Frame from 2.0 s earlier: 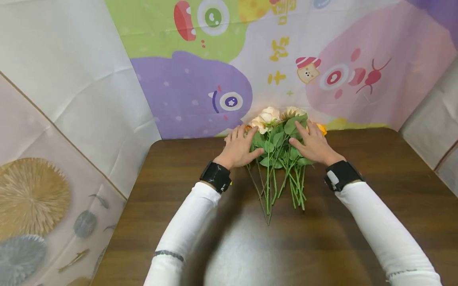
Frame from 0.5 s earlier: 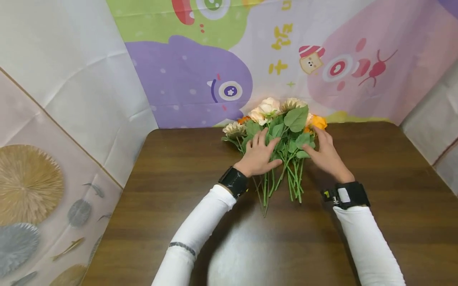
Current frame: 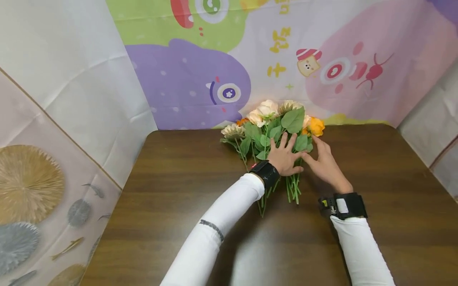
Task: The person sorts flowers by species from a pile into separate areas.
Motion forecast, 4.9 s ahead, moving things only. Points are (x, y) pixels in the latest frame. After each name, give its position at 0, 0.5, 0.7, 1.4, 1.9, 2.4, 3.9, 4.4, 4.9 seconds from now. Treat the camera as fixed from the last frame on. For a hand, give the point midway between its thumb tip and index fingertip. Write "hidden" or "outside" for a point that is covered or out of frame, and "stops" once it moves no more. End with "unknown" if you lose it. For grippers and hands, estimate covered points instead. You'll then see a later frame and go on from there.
pile of artificial flowers: (275, 140) (273, 141) (272, 140) (262, 142) (262, 141) (253, 143) (226, 143) (220, 143) (216, 143)
large orange rose: (315, 128) (315, 128) (316, 129) (307, 129) (308, 129) (297, 130) (270, 129) (264, 130) (259, 130)
open peach rose: (306, 122) (303, 122) (303, 122) (293, 123) (293, 123) (283, 124) (255, 124) (248, 124) (244, 124)
left hand: (299, 158) (298, 165) (297, 165) (288, 166) (287, 167) (278, 167) (250, 166) (245, 165) (240, 165)

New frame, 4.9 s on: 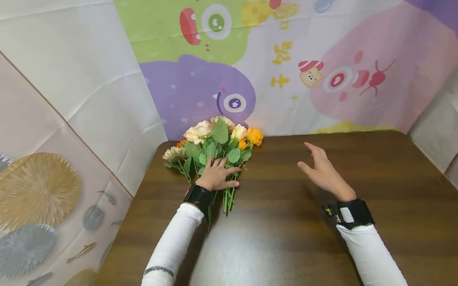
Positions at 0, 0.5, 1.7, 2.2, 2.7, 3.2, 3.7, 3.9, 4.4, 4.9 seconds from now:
pile of artificial flowers: (212, 154) (208, 153) (200, 155) stops
large orange rose: (253, 139) (250, 140) (241, 141) (243, 141) (243, 141) (242, 141) (246, 144) (252, 140) (265, 130) (272, 132)
open peach rose: (238, 134) (235, 135) (225, 136) stops
left hand: (237, 174) (233, 175) (224, 176) (224, 171) (222, 183) (221, 183) (232, 183) (239, 181) (259, 181) (266, 185)
right hand: (297, 152) (297, 152) (297, 152) (297, 152) (297, 152) (295, 154) (289, 158) (285, 162) (271, 167) (266, 170)

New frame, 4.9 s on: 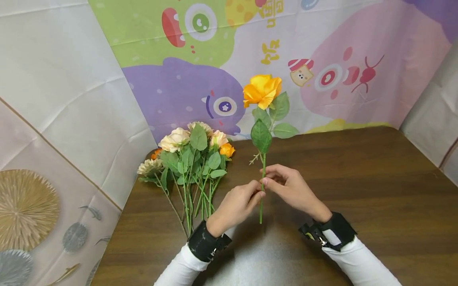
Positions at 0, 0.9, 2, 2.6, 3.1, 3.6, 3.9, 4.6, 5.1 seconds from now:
large orange rose: (263, 135) (303, 116) (362, 111) (371, 119) (372, 133) (373, 154) (373, 154) (359, 146) (359, 146)
right hand: (258, 176) (291, 155) (350, 145) (367, 149) (378, 162) (385, 175) (385, 178) (382, 170) (374, 161)

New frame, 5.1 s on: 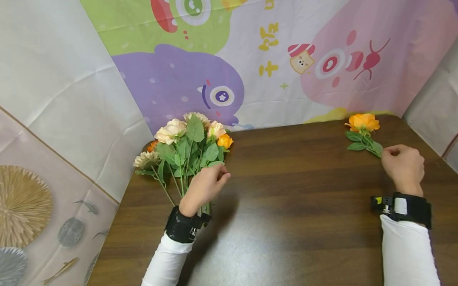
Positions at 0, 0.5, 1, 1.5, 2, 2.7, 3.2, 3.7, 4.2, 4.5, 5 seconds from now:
open peach rose: (215, 133) (215, 133) (215, 133) (212, 135) (219, 116) (219, 112) (236, 124) (253, 126) (270, 115) (279, 111) (307, 104)
left hand: (226, 174) (202, 182) (200, 181) (199, 174) (209, 161) (228, 161) (243, 172) (249, 175) (247, 171) stops
right hand: (376, 151) (359, 145) (349, 144) (341, 145) (324, 145) (261, 174) (247, 176) (248, 177) (261, 170) (273, 164) (298, 156)

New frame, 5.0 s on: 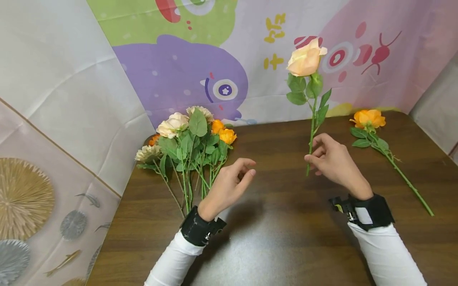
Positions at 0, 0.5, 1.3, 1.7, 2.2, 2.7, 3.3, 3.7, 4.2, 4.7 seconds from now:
open peach rose: (313, 99) (335, 108) (331, 137) stops
left hand: (251, 167) (252, 168) (252, 168) (253, 168) (252, 168) (244, 172) (212, 175) (199, 168) stops
right hand: (303, 153) (324, 157) (332, 173) (334, 173) (342, 156) (343, 148) (340, 152) (338, 153) (335, 154) (334, 153)

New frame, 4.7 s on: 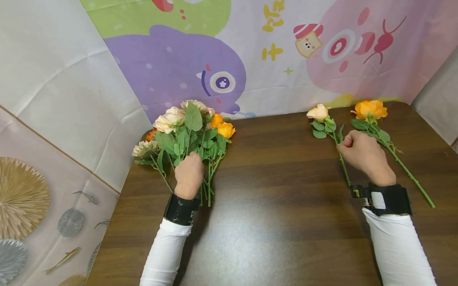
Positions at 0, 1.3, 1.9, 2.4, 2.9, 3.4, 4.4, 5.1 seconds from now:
pale pink rosebud: (203, 119) (256, 94) (268, 103) (278, 114) (327, 87) (346, 111) (338, 127) (340, 128)
left hand: (196, 163) (234, 158) (253, 170) (259, 173) (254, 169) (255, 169) (252, 168) (250, 167)
right hand: (334, 147) (285, 160) (259, 165) (263, 166) (307, 141) (338, 151) (339, 160) (338, 158)

